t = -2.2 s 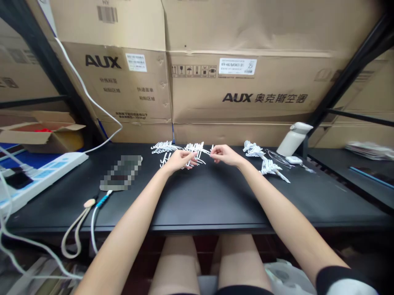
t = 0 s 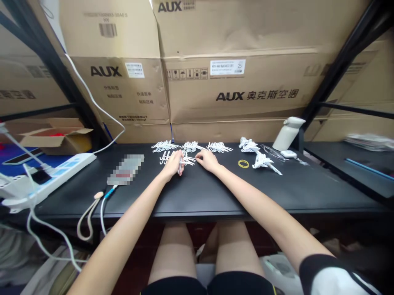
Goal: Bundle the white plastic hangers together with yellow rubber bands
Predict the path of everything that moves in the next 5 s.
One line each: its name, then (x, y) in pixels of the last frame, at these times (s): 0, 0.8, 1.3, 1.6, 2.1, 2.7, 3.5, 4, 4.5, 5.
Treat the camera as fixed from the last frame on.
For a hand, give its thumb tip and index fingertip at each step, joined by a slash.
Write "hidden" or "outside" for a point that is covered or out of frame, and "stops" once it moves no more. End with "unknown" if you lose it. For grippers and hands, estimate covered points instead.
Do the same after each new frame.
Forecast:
left hand: (182, 150)/(183, 157) (182, 153)/(184, 160) (183, 153)/(186, 158) (182, 153)/(186, 157) (182, 152)/(185, 158) (183, 151)/(187, 159) (189, 155)/(190, 162) (190, 156)/(190, 165) (190, 154)/(192, 164) (190, 155)/(193, 162)
right hand: (197, 159)/(195, 160) (202, 157)/(203, 157) (193, 168)/(195, 168) (191, 166)/(193, 167) (194, 160)/(196, 162) (190, 165)/(192, 165) (187, 170)/(190, 178) stops

